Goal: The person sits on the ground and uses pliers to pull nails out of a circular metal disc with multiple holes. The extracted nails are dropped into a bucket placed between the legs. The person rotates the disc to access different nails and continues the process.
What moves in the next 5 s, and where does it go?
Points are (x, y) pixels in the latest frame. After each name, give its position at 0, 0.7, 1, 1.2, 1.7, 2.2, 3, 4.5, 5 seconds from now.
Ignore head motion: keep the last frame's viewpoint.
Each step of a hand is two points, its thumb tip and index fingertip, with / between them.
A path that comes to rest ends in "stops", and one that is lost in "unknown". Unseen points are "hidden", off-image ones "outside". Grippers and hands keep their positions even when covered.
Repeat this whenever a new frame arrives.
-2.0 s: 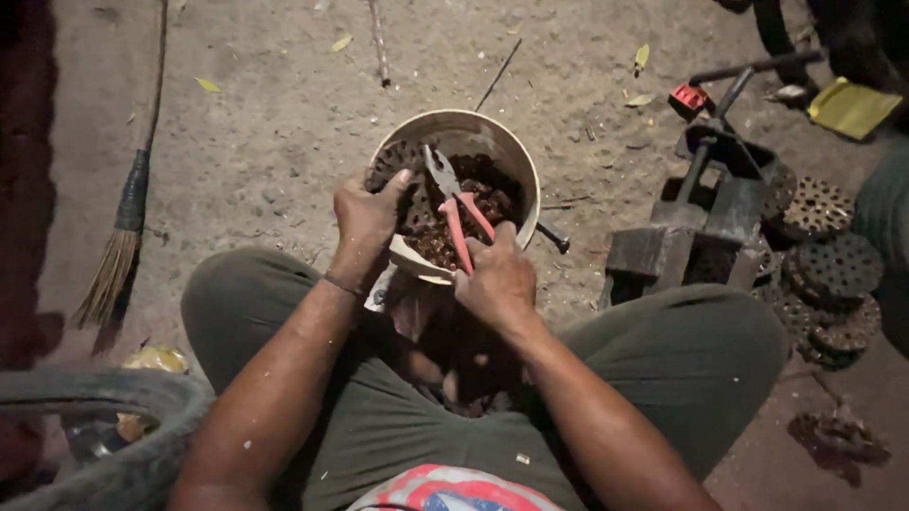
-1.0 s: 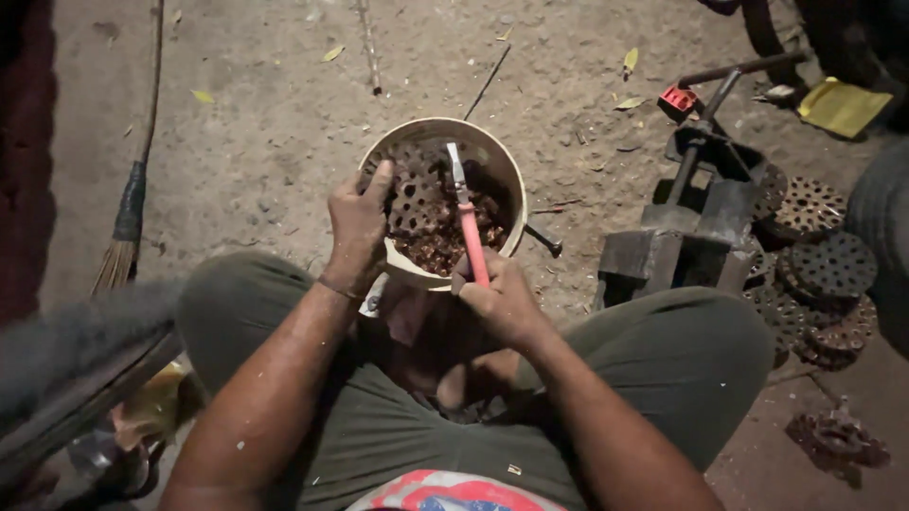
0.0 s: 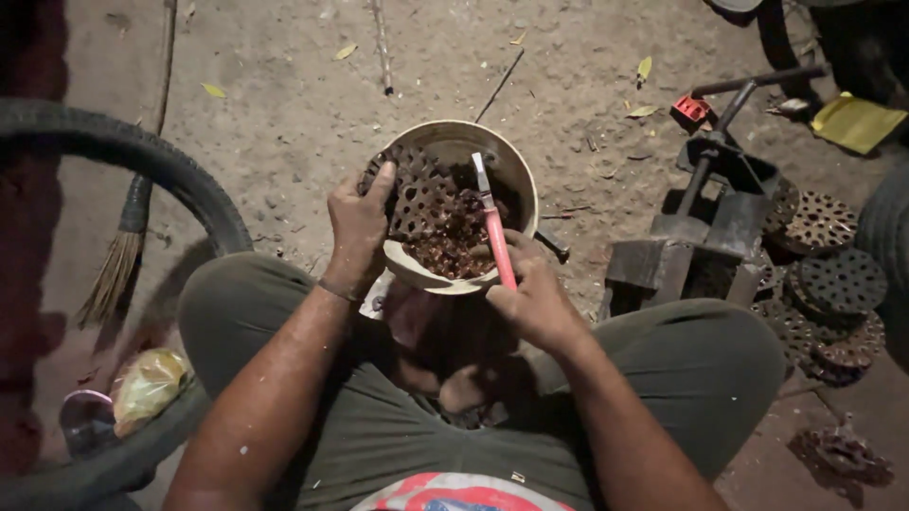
pliers with red handles: (491, 214) (497, 212) (492, 209) (511, 202) (475, 227) (477, 229) (480, 223) (476, 213) (465, 202)
perforated round metal disc: (412, 193) (421, 206) (422, 201) (405, 185) (406, 194) (403, 185) (410, 176) stops
left hand: (388, 167)/(393, 171) (401, 170)/(410, 181) (397, 167)/(405, 179) (378, 158)/(392, 160) (383, 162)/(390, 167) (383, 160)/(382, 171) (404, 168)/(393, 155) (415, 170)/(405, 165) (409, 166)/(403, 152)
right hand: (500, 293)/(485, 253) (528, 280)/(518, 240) (504, 278)/(500, 261) (514, 272)/(496, 265) (496, 295)/(484, 291) (505, 295)/(471, 271) (529, 256)/(482, 264) (506, 257)/(482, 218) (455, 266)/(447, 256)

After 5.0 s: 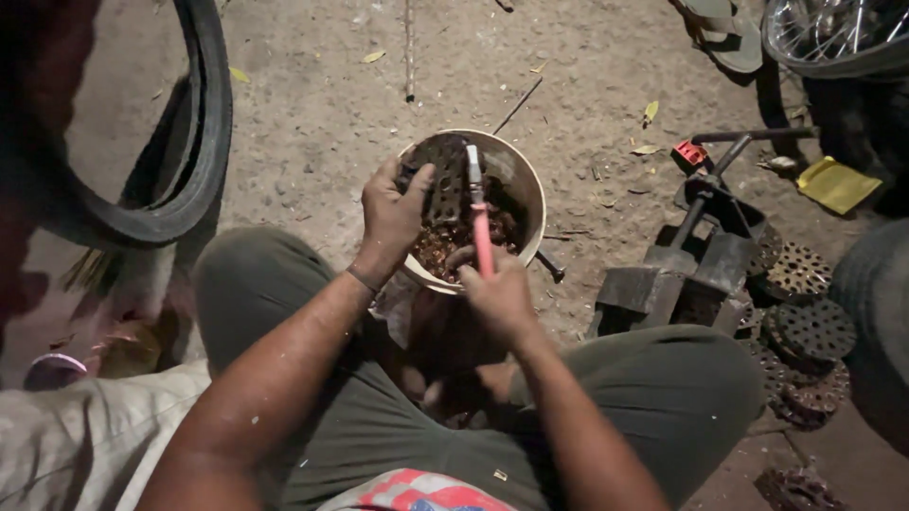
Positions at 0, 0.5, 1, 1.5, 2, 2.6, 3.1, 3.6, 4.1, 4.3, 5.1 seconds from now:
pliers with red handles: (479, 209) (479, 209) (504, 204) (498, 227) (490, 236) (472, 231) (491, 223) (474, 216) (473, 210) (492, 217) (479, 214)
perforated round metal disc: (438, 177) (429, 180) (435, 176) (423, 178) (418, 177) (422, 174) (426, 170) (432, 173) (421, 177) (437, 176) (426, 178)
left hand: (432, 168)/(427, 154) (417, 163)/(418, 169) (404, 155)/(419, 155) (404, 160)/(407, 160) (399, 161)/(400, 167) (400, 154)/(404, 154) (402, 157)/(409, 150) (423, 168)/(427, 158) (421, 171)/(416, 148) (426, 181)/(422, 169) (414, 164)/(422, 160)
right hand: (462, 267)/(455, 257) (472, 273)/(484, 249) (485, 273)/(478, 271) (502, 297)/(480, 276) (505, 287)/(468, 265) (506, 304)/(460, 266) (523, 268)/(491, 271) (458, 272)/(475, 266) (463, 264)/(471, 251) (516, 277)/(492, 265) (465, 279)/(447, 282)

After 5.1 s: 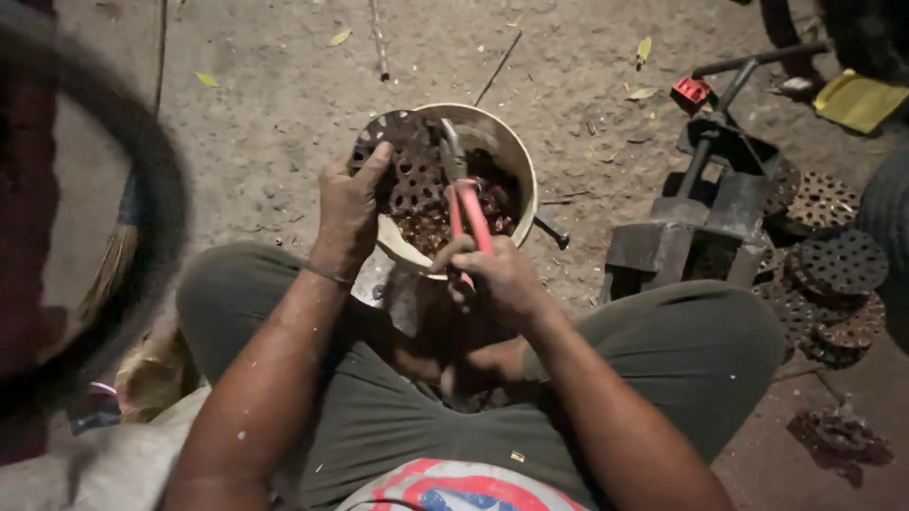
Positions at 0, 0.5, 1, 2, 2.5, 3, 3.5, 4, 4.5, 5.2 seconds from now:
pliers with red handles: (463, 190) (474, 193) (479, 198) (480, 208) (497, 208) (530, 197) (513, 184) (499, 189) (506, 183) (489, 190)
perforated round metal disc: (402, 160) (420, 166) (418, 168) (399, 173) (407, 178) (413, 178) stops
left hand: (385, 147)/(394, 141) (379, 142)/(421, 131) (400, 155)/(403, 144) (378, 157)/(380, 147) (387, 161)/(396, 160) (393, 159)/(399, 157) (398, 161)/(406, 158) (398, 161)/(407, 160) (392, 159)/(401, 152) (403, 161)/(404, 158)
right hand: (457, 260)/(440, 266) (510, 267)/(491, 295) (485, 277)/(455, 281) (490, 280)/(495, 266) (532, 257)/(518, 225) (572, 252)/(556, 218) (537, 245)/(536, 202) (529, 247)/(531, 216) (534, 246)/(537, 207) (523, 248)/(519, 218)

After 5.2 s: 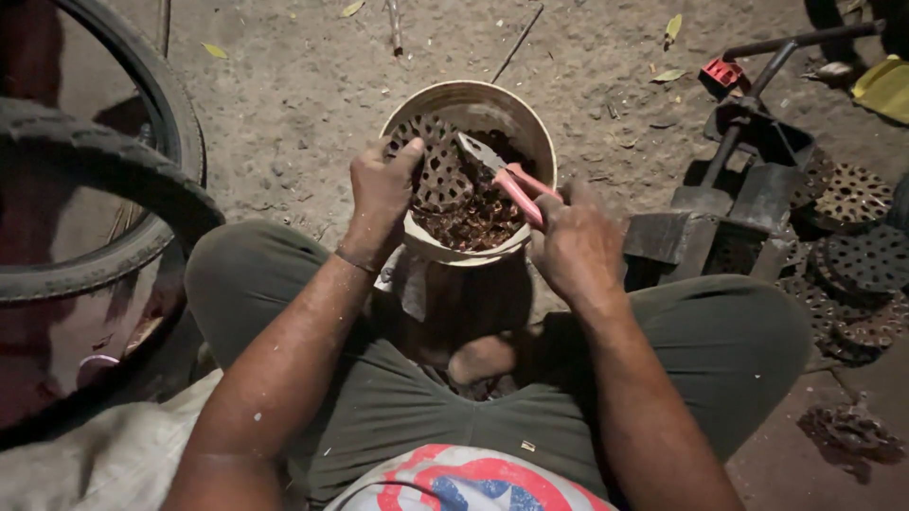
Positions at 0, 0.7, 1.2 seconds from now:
perforated round metal disc: (430, 163) (418, 139) (448, 172)
left hand: (419, 142)/(419, 139) (396, 125)/(400, 119) (445, 157)/(437, 149)
right hand: (540, 236)/(538, 204) (514, 234)/(516, 242) (529, 244)/(528, 240)

